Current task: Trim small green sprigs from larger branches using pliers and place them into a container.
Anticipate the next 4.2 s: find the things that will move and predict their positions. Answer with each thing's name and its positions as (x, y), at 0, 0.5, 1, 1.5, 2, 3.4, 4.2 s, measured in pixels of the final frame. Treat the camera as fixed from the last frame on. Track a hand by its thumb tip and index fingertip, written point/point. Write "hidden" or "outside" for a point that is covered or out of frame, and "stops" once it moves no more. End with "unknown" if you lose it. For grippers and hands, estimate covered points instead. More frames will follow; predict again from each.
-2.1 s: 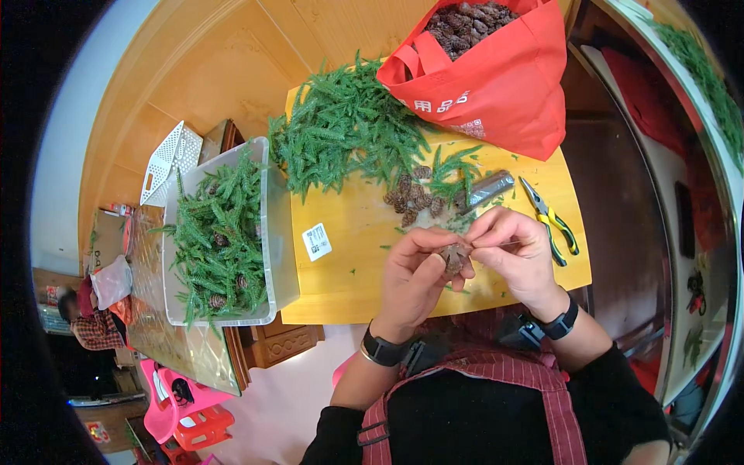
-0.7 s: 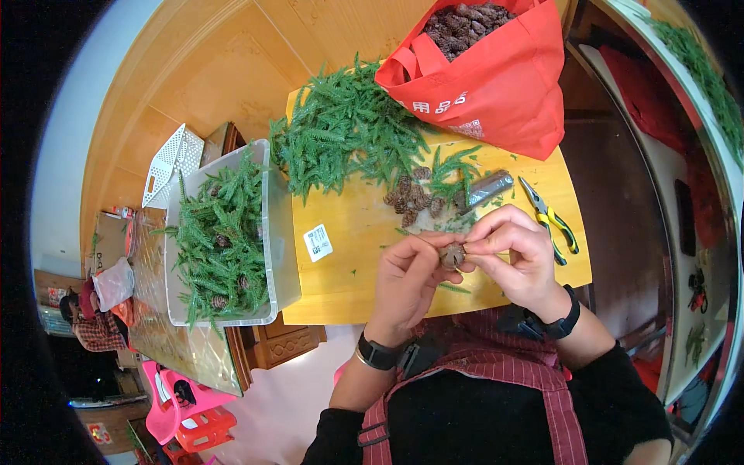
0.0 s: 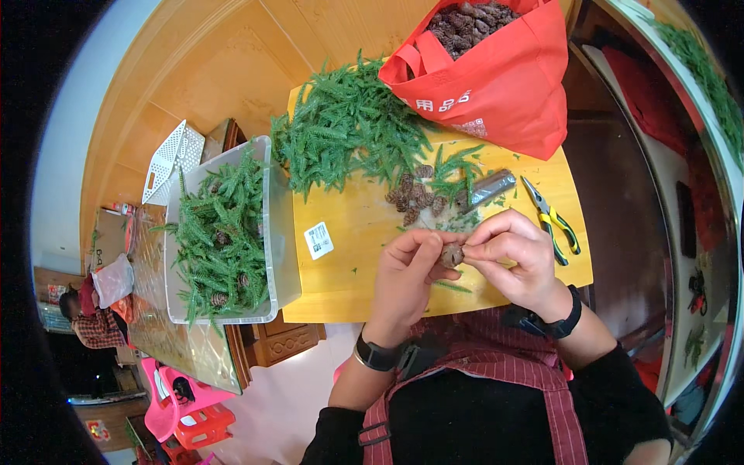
small brown pine cone: (451, 255) (460, 254) (474, 278) (477, 276) (478, 277) (476, 273) (477, 280)
thin brown wire: hidden (440, 228) (478, 264) (477, 255) (481, 262) hidden hidden
left hand: (431, 241)/(450, 242) (447, 249)/(460, 232) (467, 273)/(483, 265) (466, 271)/(464, 254) (464, 272)/(464, 267) (464, 268)/(465, 264) (467, 277)/(467, 270)
right hand: (468, 261)/(474, 256) (473, 265)/(478, 251) (479, 306)/(463, 257) (500, 273)/(472, 252) (485, 247)/(483, 252) (485, 286)/(478, 259) (493, 280)/(488, 265)

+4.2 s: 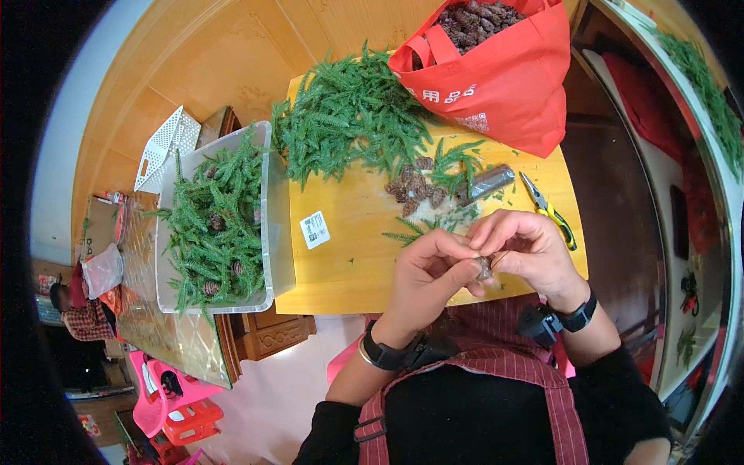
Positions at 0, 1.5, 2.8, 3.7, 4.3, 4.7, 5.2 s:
small brown pine cone: (482, 269) (488, 264) (483, 253) (488, 265) (493, 272) (478, 254) (471, 250)
left hand: (472, 265)/(472, 258) (483, 273)/(477, 256) (471, 261)/(469, 242) (479, 264)/(483, 247) (483, 272)/(486, 261) (470, 259)/(469, 240) (462, 256)/(459, 234)
right hand: (499, 268)/(493, 254) (496, 268)/(505, 260) (536, 232)/(539, 215) (496, 252)/(499, 238) (498, 237)/(493, 236) (543, 242)/(548, 201) (564, 246)/(566, 243)

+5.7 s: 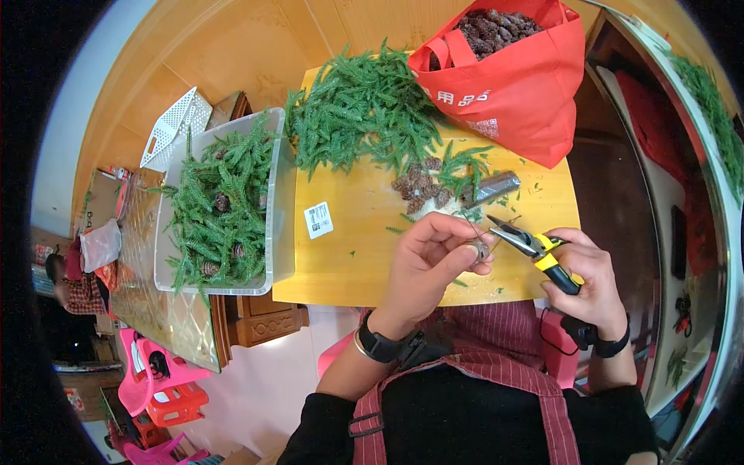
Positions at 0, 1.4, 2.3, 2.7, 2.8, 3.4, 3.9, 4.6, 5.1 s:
small brown pine cone: (478, 250) (470, 248) (474, 243) (471, 230) (471, 230) (474, 229) (470, 232) (475, 236) (472, 239)
left hand: (468, 250)/(468, 231) (460, 247)/(458, 236) (455, 230)/(475, 222) (476, 241)/(471, 216) (474, 238)/(469, 212) (468, 239)/(468, 220) (474, 242)/(468, 218) (468, 240)/(469, 222) (469, 248)/(465, 231)

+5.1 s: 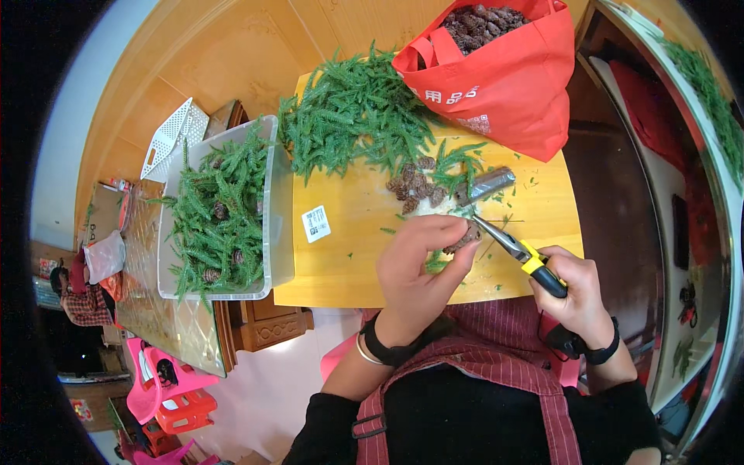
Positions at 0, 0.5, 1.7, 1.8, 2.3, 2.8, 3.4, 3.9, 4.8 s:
small brown pine cone: (464, 236) (456, 232) (494, 216) (492, 217) (477, 255) (478, 256) (461, 271) (460, 278) (466, 263)
thin brown wire: (492, 226) (497, 226) (495, 210) (493, 214) hidden hidden hidden hidden hidden
yellow and black pliers: (530, 258) (558, 230) hidden hidden (538, 242) stops
green fir sprig bunch: (436, 258) hidden (434, 247) (436, 239) (437, 228) (440, 234) (428, 247) (426, 249) (423, 241)
left hand: (462, 246)/(456, 228) (461, 243)/(446, 222) (420, 240)/(418, 213) (419, 235)/(416, 208) (413, 228)/(407, 205) (427, 249)/(379, 193) (414, 252)/(421, 238) (426, 263)/(413, 254) (419, 253)/(401, 237)
right hand: (536, 281)/(551, 282) (561, 262)/(578, 261) (493, 221)/(481, 198) (490, 225)/(479, 203) (472, 281)/(465, 253) (468, 278)/(464, 248) (455, 291)/(451, 263) (454, 294)/(449, 268) (464, 271)/(444, 236)

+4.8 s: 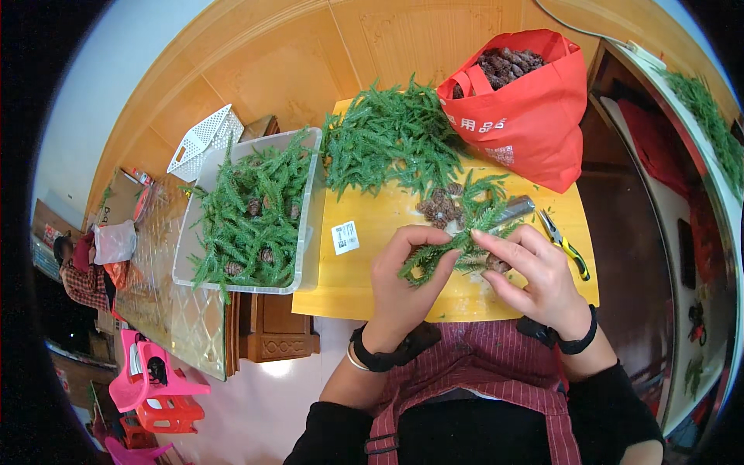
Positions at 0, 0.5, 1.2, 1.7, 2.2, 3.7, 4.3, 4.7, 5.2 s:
small brown pine cone: (498, 263) (505, 263) (481, 256) (480, 255) (480, 256) hidden hidden hidden hidden
green fir sprig bunch: (459, 242) (463, 242) (462, 244) (465, 245) (468, 244) (484, 274) (485, 290) stops
left hand: (453, 256)/(439, 239) (454, 256)/(443, 239) (462, 253)/(452, 242) (461, 255)/(456, 244) (461, 253)/(459, 243) (485, 286)/(481, 274) (482, 301)/(484, 293) (481, 301)/(485, 291) (487, 298)/(485, 288)
right hand: (494, 274)/(480, 235) (493, 271)/(486, 234) (483, 270)/(490, 243) (481, 269)/(495, 251) (480, 268)/(496, 255) (502, 281)/(504, 245) (498, 302)/(495, 274) (497, 301)/(499, 280) (502, 292)/(508, 280)

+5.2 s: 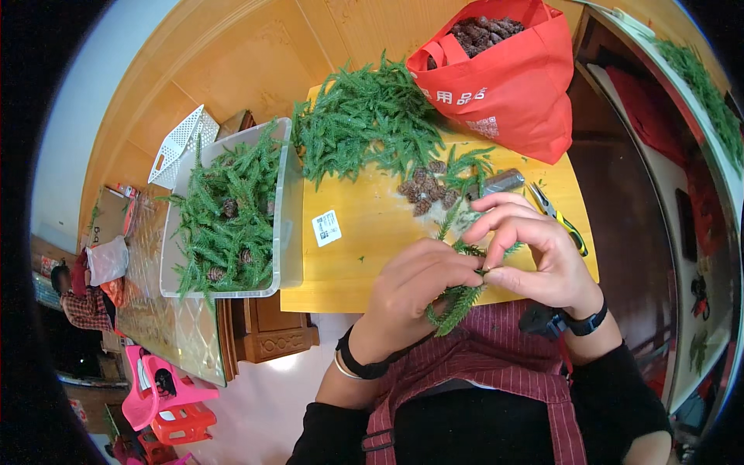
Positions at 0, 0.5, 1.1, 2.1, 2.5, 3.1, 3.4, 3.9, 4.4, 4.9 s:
small brown pine cone: hidden hidden (469, 297) (440, 364) (437, 370) (447, 323) (446, 326) (445, 331) (443, 348) hidden
yellow and black pliers: (556, 219) (556, 219) (552, 220) (546, 294) (539, 301) (549, 272) (542, 252) (548, 275) (545, 286) (538, 256)
green fir sprig bunch: (472, 280) (474, 259) (459, 282) (450, 344) (450, 350) (438, 296) (444, 249) (435, 303) (448, 328) (448, 248)
left hand: (476, 287)/(472, 278) (469, 272)/(472, 262) (465, 302)/(455, 280) (434, 372)/(435, 338) (435, 376)/(437, 341) (448, 331)/(442, 305) (449, 270)/(443, 256) (445, 332)/(437, 294) (438, 352)/(437, 313) (449, 263)/(443, 255)
right hand: (492, 282)/(498, 268) (484, 262)/(495, 253) (562, 256)/(569, 219) (557, 329)/(568, 306) (556, 325)/(563, 305) (567, 304)/(591, 285) (561, 291)/(586, 277) (562, 314)/(581, 286) (562, 321)/(585, 294) (555, 296)/(583, 285)

